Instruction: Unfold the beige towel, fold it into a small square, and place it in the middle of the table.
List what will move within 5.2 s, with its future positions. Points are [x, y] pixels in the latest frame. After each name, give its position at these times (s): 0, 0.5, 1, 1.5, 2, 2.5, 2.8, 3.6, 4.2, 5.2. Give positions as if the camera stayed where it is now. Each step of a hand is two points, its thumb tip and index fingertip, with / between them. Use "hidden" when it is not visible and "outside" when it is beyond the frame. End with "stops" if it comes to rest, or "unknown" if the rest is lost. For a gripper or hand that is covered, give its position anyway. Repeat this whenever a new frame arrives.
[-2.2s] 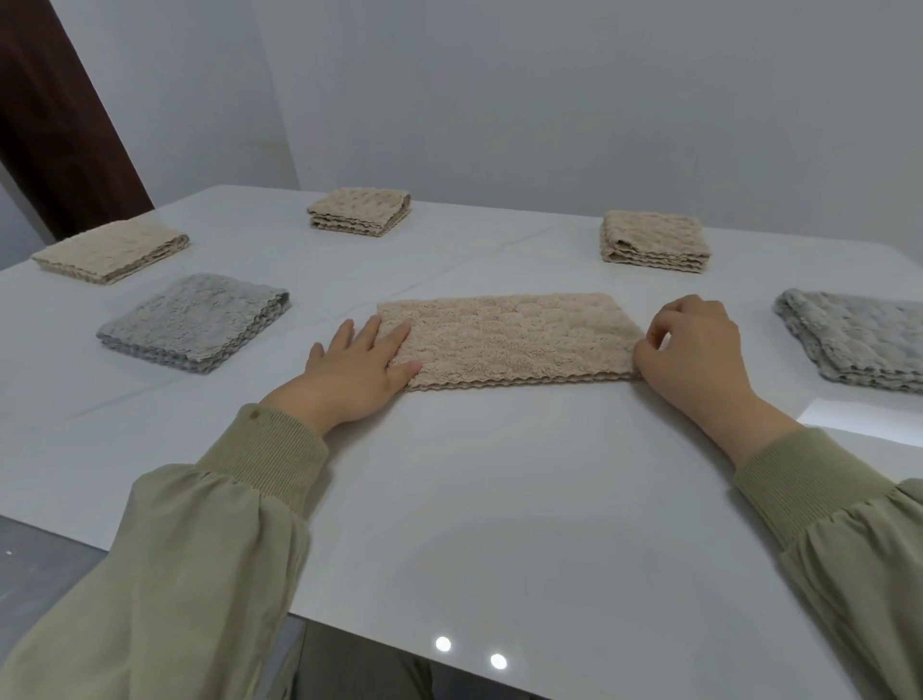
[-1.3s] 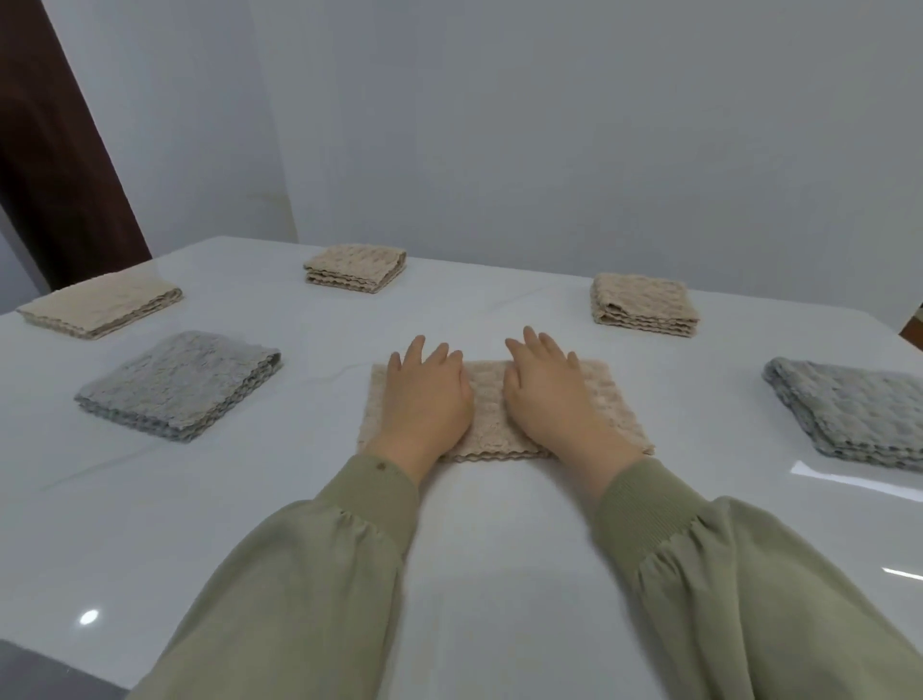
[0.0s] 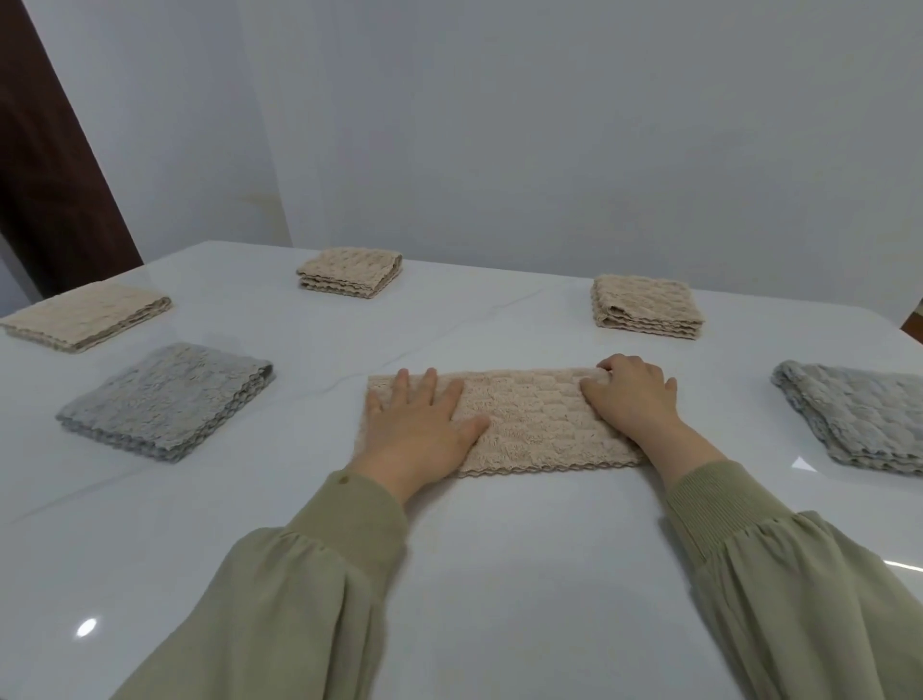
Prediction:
beige textured towel: [505, 420] [518, 418] [521, 411] [489, 381] [523, 461] [497, 433] [496, 455] [494, 439] [499, 435] [510, 451]
left hand: [484, 411]/[459, 372] [480, 391]/[449, 340] [500, 387]/[498, 389] [466, 356]/[450, 373] [475, 349]/[472, 343] [432, 317]/[434, 320] [457, 366]/[434, 326] [561, 533]/[557, 533] [580, 516]/[575, 520] [537, 467]/[540, 425]
right hand: [587, 379]/[602, 365] [582, 352]/[584, 347] [534, 341]/[521, 324] [550, 358]/[553, 357] [563, 297]/[553, 298] [542, 300]/[545, 314] [547, 353]/[562, 326] [539, 411]/[553, 426] [546, 391]/[555, 407] [545, 378]/[556, 392]

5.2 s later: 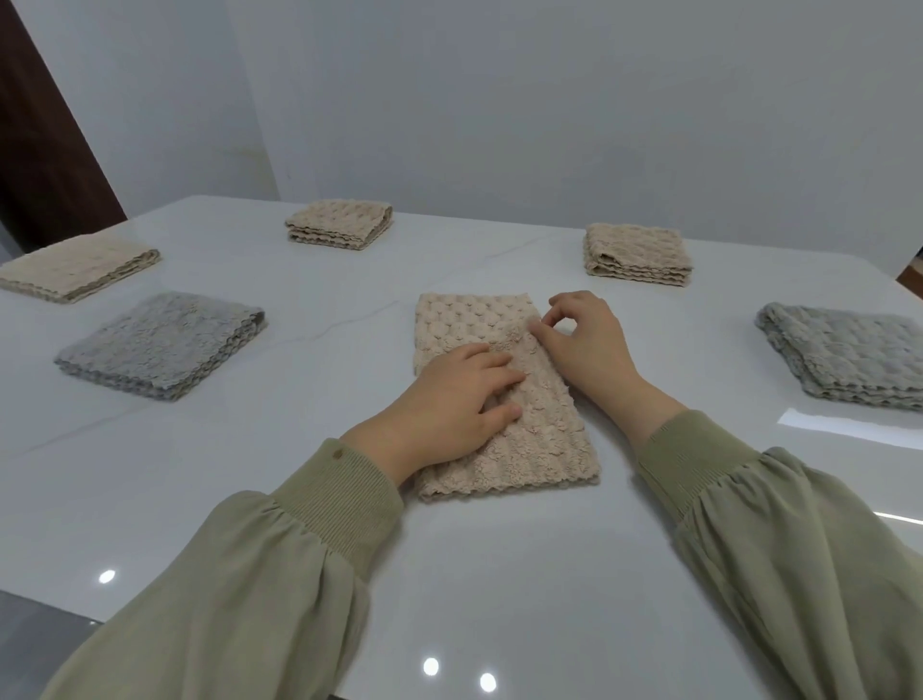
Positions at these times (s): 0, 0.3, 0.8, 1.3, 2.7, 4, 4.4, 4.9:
beige textured towel: [498, 390] [497, 388] [497, 388] [498, 388] [496, 405] [483, 376] [483, 363] [482, 360]
left hand: [522, 401]/[526, 364] [520, 407]/[518, 363] [524, 413]/[528, 359] [525, 416]/[532, 363] [433, 299]/[425, 300] [405, 313]/[423, 299] [408, 301]/[432, 288] [424, 346]/[429, 345]
right hand: [532, 320]/[543, 334] [536, 330]/[543, 335] [537, 294]/[552, 332] [517, 293]/[521, 302] [504, 299]/[523, 293] [541, 321]/[519, 302] [527, 301]/[509, 287] [546, 333]/[533, 331]

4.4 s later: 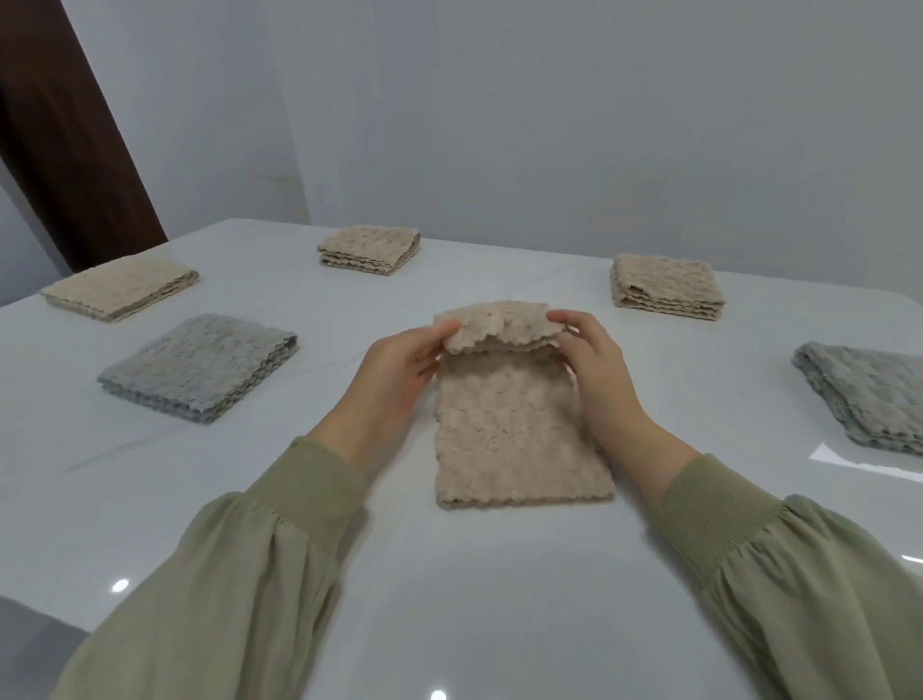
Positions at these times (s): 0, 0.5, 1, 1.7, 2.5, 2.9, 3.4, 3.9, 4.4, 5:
beige textured towel: [512, 397] [511, 394] [509, 399] [506, 402] [493, 407] [497, 406] [498, 410] [501, 406] [518, 422] [759, 521]
left hand: [440, 333]/[464, 321] [454, 378]/[459, 377] [449, 427]/[453, 420] [460, 435]/[455, 436] [459, 342]/[444, 333] [434, 334]/[440, 319] [487, 393]/[476, 351] [459, 375]/[440, 350] [481, 412]/[464, 383] [700, 508]/[648, 450]
right hand: [558, 336]/[540, 321] [576, 368]/[563, 366] [583, 414]/[570, 413] [575, 394]/[571, 403] [475, 392]/[487, 349] [527, 350]/[529, 317] [517, 385]/[520, 352] [556, 378]/[575, 355] [564, 431]/[583, 397] [858, 529]/[824, 484]

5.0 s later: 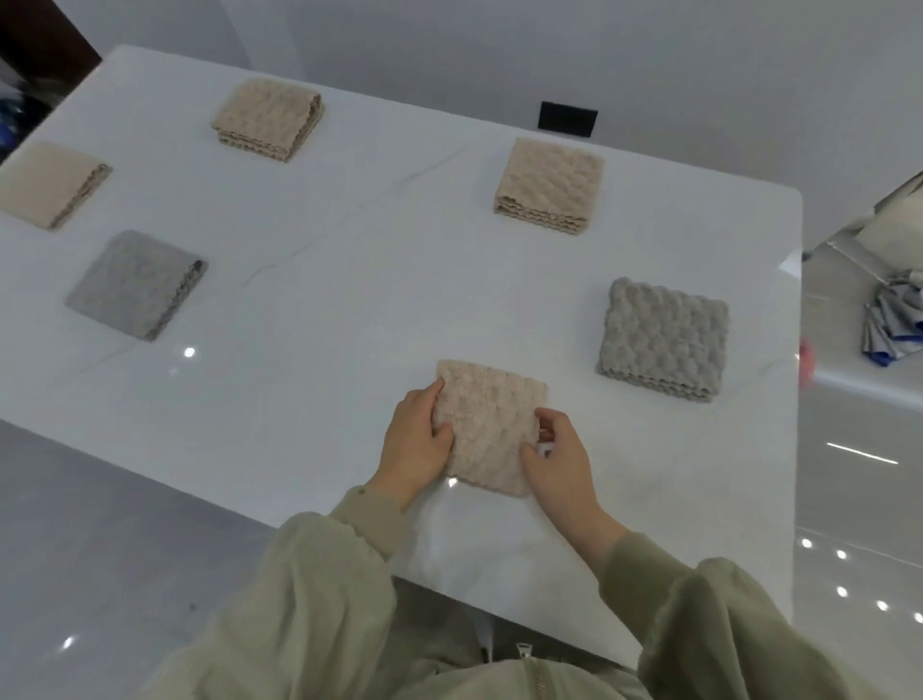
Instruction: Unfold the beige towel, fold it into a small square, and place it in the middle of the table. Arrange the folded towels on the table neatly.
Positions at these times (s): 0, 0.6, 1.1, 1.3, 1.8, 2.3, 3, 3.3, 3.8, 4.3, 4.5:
beige textured towel: [487, 426] [490, 432] [486, 433] [484, 433] [478, 429] [474, 436] stops
gray folded towel: [137, 284] [137, 284] [137, 284] [137, 284] [137, 284] [137, 284] [137, 284] [137, 284] [137, 284] [127, 287] [108, 304]
left hand: [446, 421]/[438, 378] [462, 391]/[450, 354] [436, 387]/[427, 359] [383, 420]/[368, 396] [435, 462]/[396, 461] [448, 456]/[399, 460] [259, 355]/[223, 297] [173, 322]/[132, 265] [87, 320]/[51, 314] [65, 298]/[51, 307] [56, 317]/[40, 327]
right hand: [523, 441]/[531, 410] [511, 420]/[546, 391] [519, 422]/[555, 390] [545, 426]/[553, 385] [463, 360]/[446, 351] [451, 371]/[435, 358] [299, 326]/[311, 273] [224, 286]/[239, 233] [129, 241]/[147, 214] [99, 230]/[113, 233] [81, 251]/[98, 249]

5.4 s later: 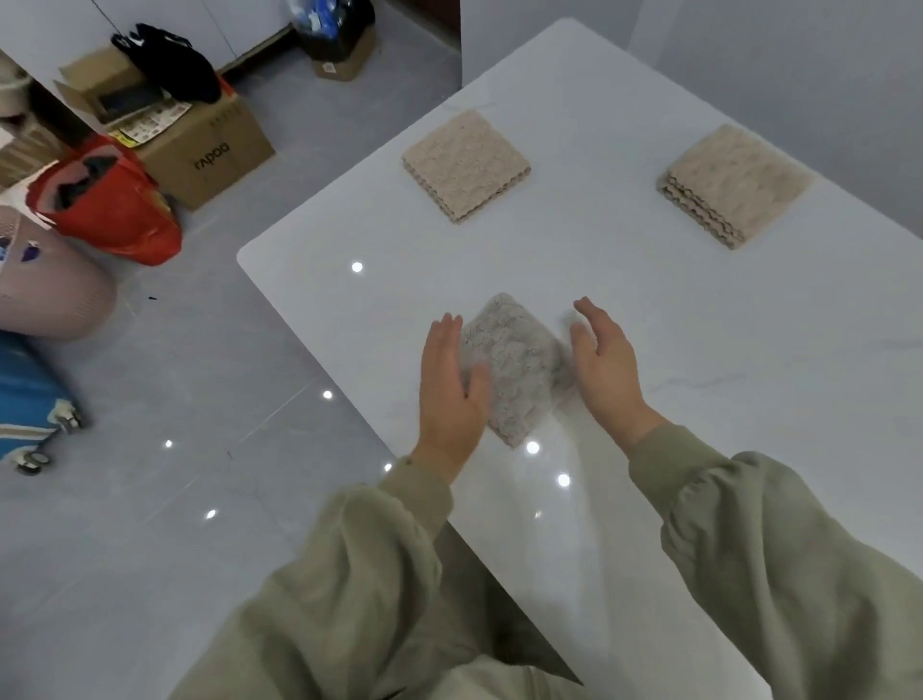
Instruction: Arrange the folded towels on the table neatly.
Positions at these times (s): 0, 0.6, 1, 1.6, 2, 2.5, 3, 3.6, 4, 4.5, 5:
thin light beige folded towel: [466, 165] [466, 165] [466, 165] [466, 165] [466, 165] [466, 165] [467, 170] [464, 167] [462, 164] [451, 147] [451, 147]
left hand: [477, 358]/[454, 317] [490, 310]/[498, 279] [508, 314]/[515, 283] [512, 328]/[519, 294] [482, 310]/[509, 261] [429, 203]/[455, 152] [437, 113]/[450, 95] [452, 116]/[464, 98] [453, 122]/[462, 105] [415, 108]/[438, 65] [293, 26]/outside
right hand: [578, 322]/[578, 299] [568, 370]/[606, 363] [559, 359]/[601, 356] [565, 366]/[605, 362] [537, 333]/[593, 313] [458, 208]/[507, 188] [489, 168]/[530, 171] [496, 152]/[531, 148] [488, 151]/[527, 150] [446, 117]/[496, 111] [310, 22]/[365, 34]

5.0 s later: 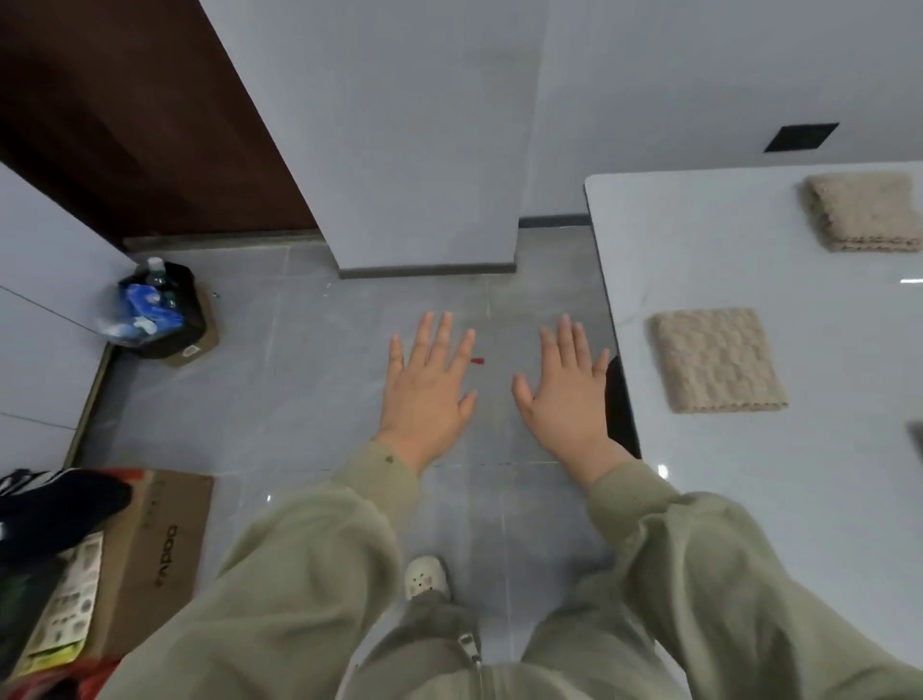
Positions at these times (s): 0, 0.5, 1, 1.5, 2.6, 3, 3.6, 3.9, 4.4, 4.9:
thick beige folded towel: [865, 211] [865, 211] [865, 211] [865, 211] [865, 211] [865, 211] [865, 211] [867, 212] [851, 227] [851, 230]
left hand: [476, 386]/[468, 323] [464, 331]/[470, 267] [618, 274]/[650, 232] [723, 301]/[742, 289] [709, 300]/[746, 280] [718, 244]/[766, 222] [798, 164]/[831, 153] [865, 162]/[881, 156] [877, 168]/[891, 161] [866, 188]/[895, 177]
right hand: [516, 370]/[546, 330] [505, 325]/[539, 297] [659, 286]/[691, 286] [762, 391]/[799, 410] [746, 353]/[782, 369] [745, 265]/[791, 270] [821, 214]/[852, 237] [902, 223]/[920, 245] [915, 220]/outside [885, 209]/outside

